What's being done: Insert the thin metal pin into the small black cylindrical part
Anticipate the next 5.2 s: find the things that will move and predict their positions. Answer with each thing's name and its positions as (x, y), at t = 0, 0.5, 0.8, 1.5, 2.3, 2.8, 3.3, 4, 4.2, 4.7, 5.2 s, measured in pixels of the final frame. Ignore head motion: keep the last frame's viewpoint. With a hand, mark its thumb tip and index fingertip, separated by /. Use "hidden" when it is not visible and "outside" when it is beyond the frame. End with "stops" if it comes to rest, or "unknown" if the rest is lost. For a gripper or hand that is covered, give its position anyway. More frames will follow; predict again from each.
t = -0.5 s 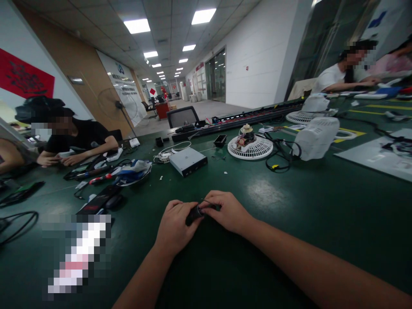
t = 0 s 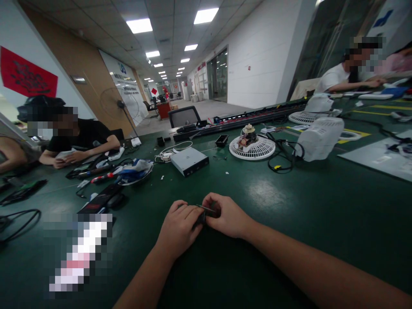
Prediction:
small black cylindrical part: (199, 220) (192, 211) (186, 209) (187, 208) (193, 212) (194, 216) (190, 209) (190, 212) stops
thin metal pin tool with dark handle: (210, 210) (207, 199) (210, 205) (213, 200) (214, 203) (214, 205) (213, 197) (214, 206) (214, 207) (211, 204) (211, 203)
small round cap: hidden (199, 208) (193, 206) (205, 204) (199, 207) (201, 212) (197, 205) (197, 210) (196, 211) (207, 215) (198, 208)
left hand: (200, 221)/(205, 212) (195, 212)/(196, 203) (190, 209)/(190, 200) (189, 208)/(190, 199) (200, 215)/(199, 203) (201, 218)/(202, 207) (193, 211)/(193, 201) (192, 213)/(195, 203) (191, 213)/(196, 203) (191, 211)/(193, 201) (192, 213)/(191, 207)
right hand: (206, 218)/(203, 210) (207, 204)/(203, 199) (209, 206)/(202, 205) (211, 204)/(210, 201) (204, 208)/(201, 204) (203, 211)/(202, 209) (211, 199)/(205, 197) (213, 207)/(206, 207) (213, 208)/(206, 209) (209, 207)/(207, 204) (204, 209)/(201, 207)

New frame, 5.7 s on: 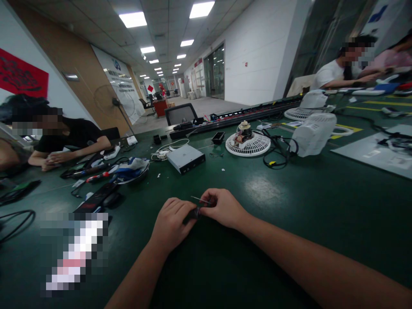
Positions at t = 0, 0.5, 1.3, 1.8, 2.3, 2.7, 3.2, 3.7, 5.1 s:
small black cylindrical part: (191, 215) (183, 208) (183, 206) (185, 208) (193, 213) (192, 211) (184, 207) (189, 212) (186, 206)
small round cap: (192, 206) (189, 207) (197, 214) hidden hidden hidden (189, 205) hidden (195, 216)
left hand: (195, 214)/(197, 209) (186, 209)/(187, 203) (183, 207)/(185, 201) (187, 210)/(188, 203) (196, 217)/(197, 209) (193, 213)/(195, 205) (184, 211)/(187, 203) (188, 214)/(194, 206) (189, 208)/(187, 194)
right hand: (199, 211)/(199, 205) (206, 202)/(201, 203) (203, 204)/(204, 204) (201, 207)/(198, 205) (203, 209)/(203, 208) (203, 206)/(202, 206) (203, 204)/(200, 205) (203, 207)/(203, 209) (198, 206)/(201, 205)

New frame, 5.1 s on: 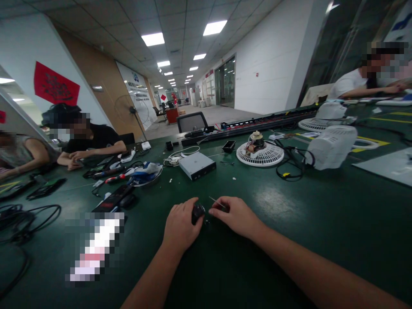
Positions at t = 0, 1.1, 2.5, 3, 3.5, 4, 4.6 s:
small black cylindrical part: (197, 212) (198, 212) (192, 211) (198, 216) (192, 211) (200, 216) (203, 223)
thin metal pin tool with dark handle: (220, 204) (226, 203) (216, 207) (220, 211) (216, 214) (222, 200) (216, 206)
small round cap: (206, 223) (203, 210) (198, 207) (208, 214) (198, 209) (207, 211) (206, 212)
left hand: (199, 215)/(198, 200) (202, 215)/(201, 202) (195, 212)/(196, 204) (199, 217)/(204, 212) (194, 212)/(195, 207) (203, 218)/(203, 212) (208, 225)/(211, 217)
right hand: (209, 213)/(211, 212) (208, 209)/(206, 208) (215, 209)/(211, 209) (215, 213)/(210, 213) (213, 222)/(217, 219) (213, 209)/(208, 204) (212, 216)/(211, 211)

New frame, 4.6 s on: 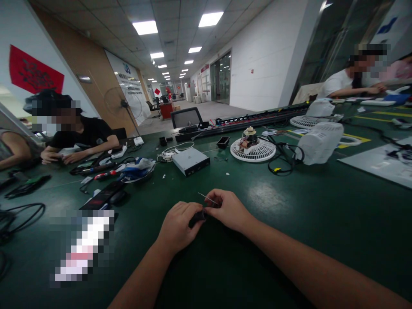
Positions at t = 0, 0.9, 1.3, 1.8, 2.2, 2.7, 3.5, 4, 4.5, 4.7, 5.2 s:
small black cylindrical part: (196, 218) (193, 212) (193, 212) (195, 211) (194, 212) (191, 205) (182, 200) (185, 206) stops
thin metal pin tool with dark handle: (210, 201) (214, 206) (214, 204) (211, 209) (212, 207) (212, 202) (199, 191) (199, 198) (198, 198) (199, 195) (201, 201)
small round cap: (200, 207) (199, 209) hidden hidden hidden hidden (188, 199) stops
left hand: (201, 220)/(204, 212) (194, 212)/(197, 207) (194, 213)/(198, 208) (189, 212)/(199, 209) (191, 214)/(199, 208) (186, 209)/(194, 198) (182, 206)/(185, 195) (188, 207)/(189, 200) (189, 206)/(190, 200) (185, 205)/(185, 198) (187, 207)/(188, 200)
right hand: (205, 211)/(205, 206) (212, 207)/(210, 207) (212, 207)/(210, 208) (211, 212)/(205, 213) (212, 210)/(206, 211) (210, 205)/(210, 204) (193, 206)/(192, 203) (194, 204)/(191, 204) (194, 202)/(193, 200) (200, 198)/(196, 196) (201, 203)/(196, 202)

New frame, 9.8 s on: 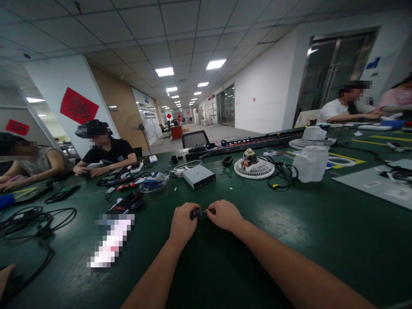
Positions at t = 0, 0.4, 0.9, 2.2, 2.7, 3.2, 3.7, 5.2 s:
right hand: (206, 210)/(209, 216) (207, 209)/(209, 215) (206, 211)/(208, 216) (204, 215)/(206, 216) (204, 211)/(201, 211) (205, 213)/(205, 213) (207, 206)/(206, 206) (206, 212)/(204, 212)

